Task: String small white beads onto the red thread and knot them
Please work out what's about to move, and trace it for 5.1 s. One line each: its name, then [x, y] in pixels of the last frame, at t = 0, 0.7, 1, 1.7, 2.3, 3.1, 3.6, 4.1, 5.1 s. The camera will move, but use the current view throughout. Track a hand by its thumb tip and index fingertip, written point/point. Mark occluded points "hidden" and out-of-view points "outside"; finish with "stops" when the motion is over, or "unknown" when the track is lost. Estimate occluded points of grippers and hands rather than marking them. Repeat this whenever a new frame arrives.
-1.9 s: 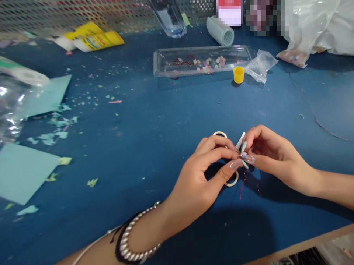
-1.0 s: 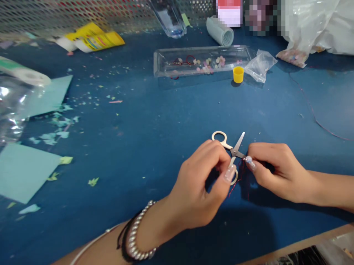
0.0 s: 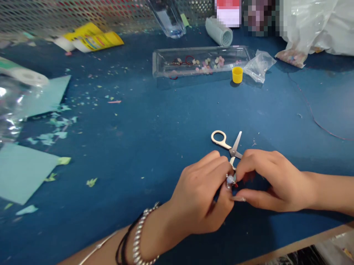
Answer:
red thread with beads: [231, 181] [229, 183] [231, 185] [235, 182] [237, 151] [238, 147] [238, 149] [238, 151] [239, 153]
small white-handled scissors: [232, 152] [232, 152] [232, 152] [233, 158] stops
left hand: [227, 184]/[231, 195] [229, 183]/[230, 200] [229, 185]/[230, 200] [231, 190]/[231, 199] [221, 159]/[228, 165] [224, 153]/[223, 164] [229, 148]/[222, 157] [232, 152]/[230, 159] [222, 149]/[213, 180]
right hand: [235, 198]/[237, 187] [235, 188]/[237, 190] [240, 187]/[240, 189] [243, 179]/[246, 185] [239, 161]/[239, 164] [240, 159]/[241, 160] [238, 162]/[241, 163] [238, 162]/[238, 165] [247, 155]/[253, 162]

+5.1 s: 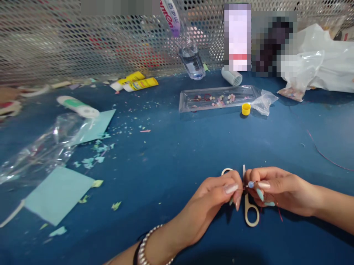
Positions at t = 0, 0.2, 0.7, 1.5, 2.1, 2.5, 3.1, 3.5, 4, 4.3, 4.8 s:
red thread with beads: [251, 185] [252, 177] [250, 190] [250, 202] [249, 212] [252, 213] [251, 216] [255, 203] [256, 196] [255, 190] [254, 193]
left hand: [237, 180]/[228, 210] [234, 175]/[225, 213] [239, 183]/[227, 217] [239, 189]/[224, 221] [240, 195]/[220, 216] [242, 195]/[225, 218] [243, 193]/[235, 213] [248, 201]/[250, 187] [252, 203]/[261, 182] [246, 196]/[257, 178] [245, 200]/[256, 181]
right hand: [259, 187]/[263, 193] [259, 177]/[261, 188] [251, 192]/[259, 209] [251, 206]/[256, 218] [248, 221]/[257, 231] [251, 221]/[263, 236] [251, 224]/[259, 239] [254, 208]/[264, 220] [256, 200]/[260, 213] [257, 193]/[263, 205] [255, 196]/[254, 201]

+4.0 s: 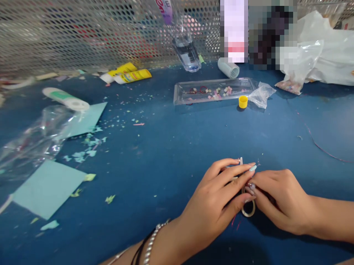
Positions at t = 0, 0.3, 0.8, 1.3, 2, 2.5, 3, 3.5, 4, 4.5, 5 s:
red thread with beads: [252, 188] [251, 182] [250, 184] [248, 188] [247, 195] [248, 190] [247, 182] [246, 180] [249, 188] [248, 187] [248, 180]
left hand: [248, 194]/[257, 173] [242, 187]/[254, 169] [241, 192]/[252, 173] [240, 188]/[249, 170] [239, 188]/[248, 189] [243, 186]/[250, 190] [239, 185]/[245, 194] [244, 185]/[246, 191] [246, 189]/[247, 200] [246, 193]/[250, 201] [245, 187]/[250, 191]
right hand: [252, 191]/[256, 203] [253, 184]/[259, 196] [251, 187]/[251, 193] [251, 194]/[252, 201] [253, 198]/[251, 207] [253, 189]/[258, 194] [250, 184]/[256, 191] [249, 182]/[254, 194] [251, 191]/[251, 196] [252, 187]/[255, 198] [251, 180]/[255, 191]

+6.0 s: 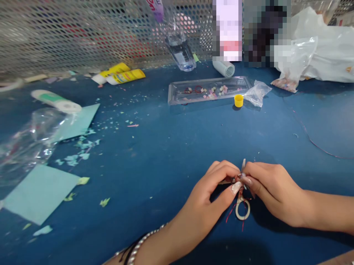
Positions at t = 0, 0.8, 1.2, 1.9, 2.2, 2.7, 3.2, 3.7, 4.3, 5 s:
red thread with beads: [241, 178] [243, 178] [241, 174] [236, 177] [236, 177] [235, 179] [234, 179] [233, 177] [231, 183] [227, 188]
left hand: [238, 181]/[246, 189] [235, 177]/[240, 185] [235, 178]/[239, 182] [236, 176]/[237, 181] [235, 175]/[229, 185] [233, 174]/[229, 187] [232, 175]/[231, 191] [228, 184]/[233, 200] [228, 186]/[231, 203] [226, 190]/[226, 200]
right hand: [243, 179]/[250, 192] [241, 188]/[250, 192] [239, 190]/[244, 195] [243, 187]/[250, 203] [243, 187]/[248, 204] [243, 189]/[250, 205] [243, 187]/[254, 203] [247, 190]/[251, 204] [245, 194]/[245, 206] [249, 197]/[259, 210]

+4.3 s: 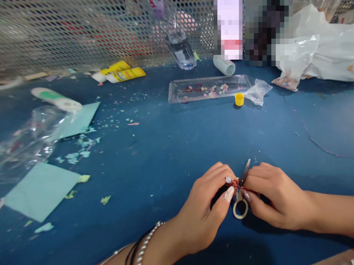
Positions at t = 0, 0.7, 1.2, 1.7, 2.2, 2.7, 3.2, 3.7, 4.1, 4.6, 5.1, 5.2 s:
red thread with beads: [231, 181] [227, 186] [226, 188] [230, 191] [234, 198] [240, 204] [240, 176] [239, 181] [236, 184] [237, 185] stops
small white-handled scissors: [241, 184] [237, 181] [234, 180] stops
left hand: [228, 184]/[231, 202] [226, 188]/[227, 199] [225, 185]/[226, 197] [230, 189]/[231, 203] [231, 194]/[233, 206] [234, 201]/[236, 208] [228, 187]/[233, 201] [228, 192]/[233, 207] [230, 194]/[231, 211] [230, 194]/[231, 214] [227, 195]/[234, 215] [230, 198]/[235, 215]
right hand: [246, 192]/[246, 204] [249, 196]/[259, 208] [251, 195]/[254, 201] [242, 195]/[240, 196] [246, 199]/[242, 203] [257, 205]/[252, 208] [250, 187]/[252, 189] [250, 181]/[246, 189] [241, 183]/[243, 192] [239, 186]/[241, 192] [240, 188]/[242, 192] [241, 187]/[240, 194]

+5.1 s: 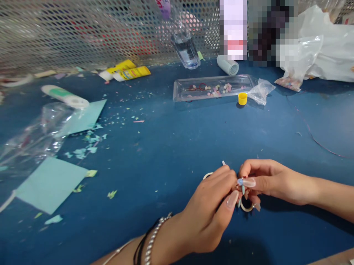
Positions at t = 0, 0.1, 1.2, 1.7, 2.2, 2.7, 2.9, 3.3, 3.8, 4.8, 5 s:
red thread with beads: [241, 183] [242, 183] [244, 175] [249, 179] [252, 181] [250, 182] [250, 184] [247, 184] [247, 177] [250, 174] [251, 174]
left hand: [231, 191]/[238, 210] [234, 194]/[239, 210] [241, 182]/[238, 192] [248, 188]/[245, 188] [249, 191]/[246, 190] [251, 196]/[248, 194] [253, 200]/[247, 200] [250, 196]/[241, 200] [247, 183]/[239, 191] [253, 185]/[246, 188] [251, 184]/[247, 188]
right hand: [244, 183]/[246, 188] [245, 183]/[244, 190] [245, 181]/[247, 175] [252, 182]/[254, 180] [252, 182]/[255, 182] [254, 183]/[254, 182] [253, 185]/[252, 184] [251, 191]/[250, 183] [248, 182]/[251, 180] [254, 189]/[252, 180] [253, 183]/[249, 172]

